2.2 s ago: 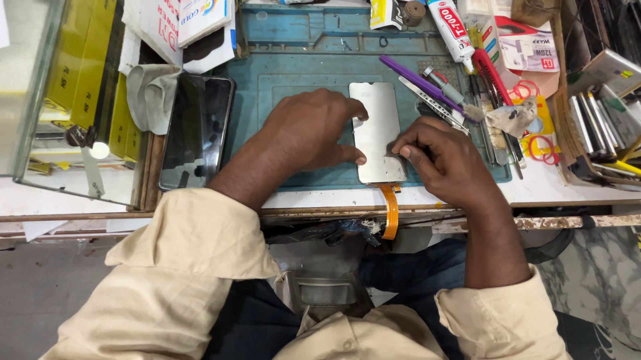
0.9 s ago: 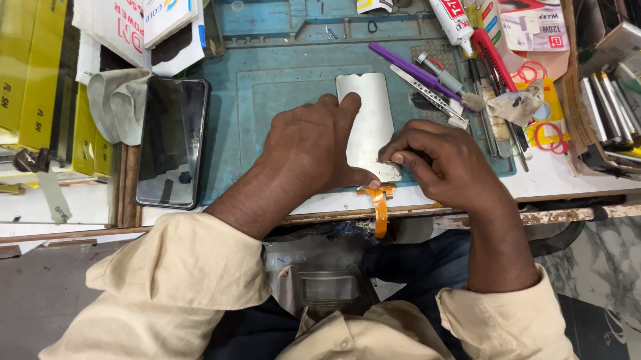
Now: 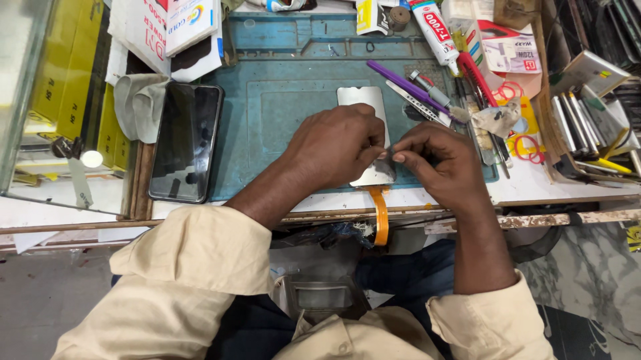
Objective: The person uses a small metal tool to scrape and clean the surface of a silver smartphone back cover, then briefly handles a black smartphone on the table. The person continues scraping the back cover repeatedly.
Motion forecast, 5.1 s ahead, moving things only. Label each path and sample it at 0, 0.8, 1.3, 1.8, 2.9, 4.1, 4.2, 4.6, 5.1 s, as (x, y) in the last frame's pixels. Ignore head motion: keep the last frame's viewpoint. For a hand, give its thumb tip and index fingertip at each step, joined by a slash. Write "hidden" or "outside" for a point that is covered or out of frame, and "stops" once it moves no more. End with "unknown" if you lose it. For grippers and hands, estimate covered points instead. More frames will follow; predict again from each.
small metal scraper blade: (388, 152) (374, 159) (373, 164) (378, 165) (379, 165) (387, 156) (396, 152) (401, 146) (391, 163)
left hand: (378, 156)/(372, 150) (355, 171)/(343, 127) (354, 175)/(346, 114) (355, 176)/(345, 114) (354, 177)/(344, 123) (378, 165)/(359, 164) (367, 168)/(354, 167) (365, 175)/(367, 173) (373, 185)/(341, 185)
right hand: (397, 157)/(399, 150) (387, 162)/(382, 157) (385, 161)/(378, 158) (389, 161)/(384, 159) (390, 160)/(385, 159) (400, 154)/(399, 155) (404, 151)/(404, 150) (407, 144)/(408, 142) (408, 162)/(401, 158)

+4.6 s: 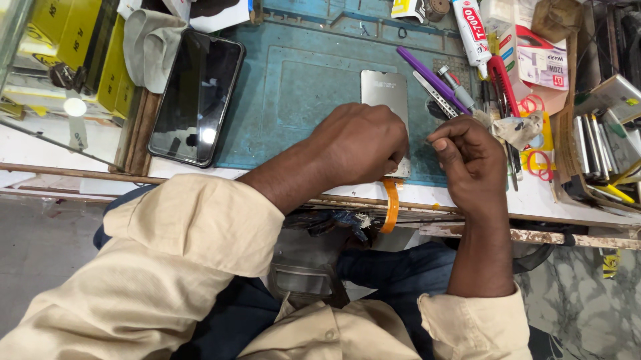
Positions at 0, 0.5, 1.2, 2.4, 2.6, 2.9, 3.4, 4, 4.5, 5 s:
small metal scraper blade: (427, 141) (412, 157) (411, 165) (410, 160) (408, 160) (410, 159) (410, 163) (410, 162) (417, 161) (424, 157)
left hand: (385, 165)/(387, 163) (394, 177)/(359, 172) (383, 167)/(381, 125) (382, 166)/(381, 124) (382, 166)/(382, 124) (381, 166)/(381, 124) (381, 167)/(381, 125) (382, 166)/(381, 125) (383, 167)/(383, 127) (416, 162)/(406, 150)
right hand: (434, 140)/(435, 138) (431, 159)/(424, 153) (424, 161)/(421, 159) (426, 159)/(420, 157) (427, 158)/(420, 156) (427, 158)/(419, 156) (426, 161)/(419, 160) (427, 160)/(420, 159) (430, 159)/(427, 159) (432, 159)/(432, 153)

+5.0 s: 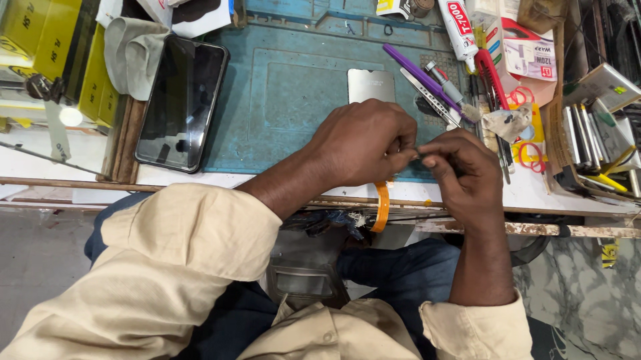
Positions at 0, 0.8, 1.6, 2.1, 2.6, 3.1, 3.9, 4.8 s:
small metal scraper blade: (417, 155) (401, 160) (401, 163) (401, 164) (401, 161) (399, 161) (398, 161) (396, 168)
left hand: (409, 161)/(398, 149) (366, 159)/(370, 147) (367, 168)/(377, 139) stops
right hand: (425, 156)/(425, 150) (416, 166)/(409, 157) (417, 165)/(410, 161) (416, 166)/(410, 162) (415, 165)/(409, 161) (413, 164)/(407, 161) (414, 164)/(409, 161) (408, 168)/(402, 165)

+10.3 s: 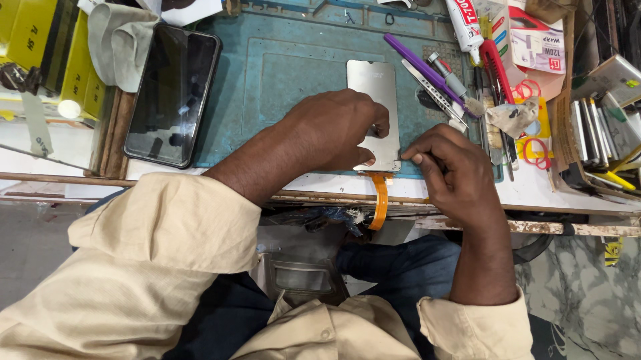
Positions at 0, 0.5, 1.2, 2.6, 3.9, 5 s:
small metal scraper blade: (400, 156) (399, 154) (400, 157) (403, 159) (400, 160) (418, 156)
left hand: (366, 166)/(374, 134) (365, 165)/(373, 134) (366, 165)/(374, 134) (365, 165)/(373, 134) (367, 165)/(375, 134) (410, 163)/(399, 159)
right hand: (417, 157)/(410, 153) (418, 153)/(411, 150) (418, 158)/(412, 156) (419, 158)/(412, 158) (420, 160)/(412, 157) (425, 155)/(423, 155)

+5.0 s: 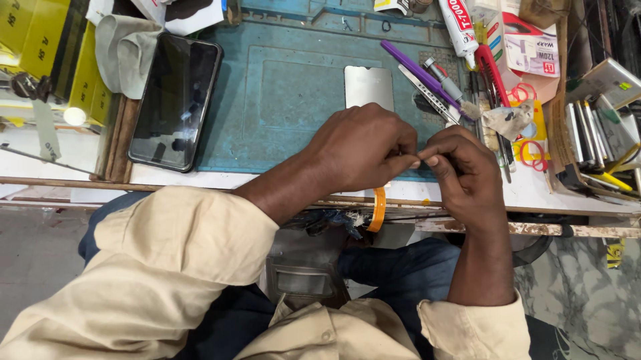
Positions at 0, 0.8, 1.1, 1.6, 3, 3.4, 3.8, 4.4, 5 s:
small metal scraper blade: (419, 157) (403, 159) (402, 163) (402, 159) (397, 159) (400, 165) (397, 157) (395, 162) (394, 165)
left hand: (410, 164)/(400, 160) (376, 161)/(377, 134) (366, 161)/(368, 130) stops
right hand: (426, 156)/(423, 157) (417, 159)/(413, 157) (417, 160)/(411, 158) (418, 159)/(413, 156) (413, 160)/(407, 158) (414, 163)/(409, 161) (415, 158)/(409, 157) (411, 161)/(405, 159) (406, 163)/(399, 162)

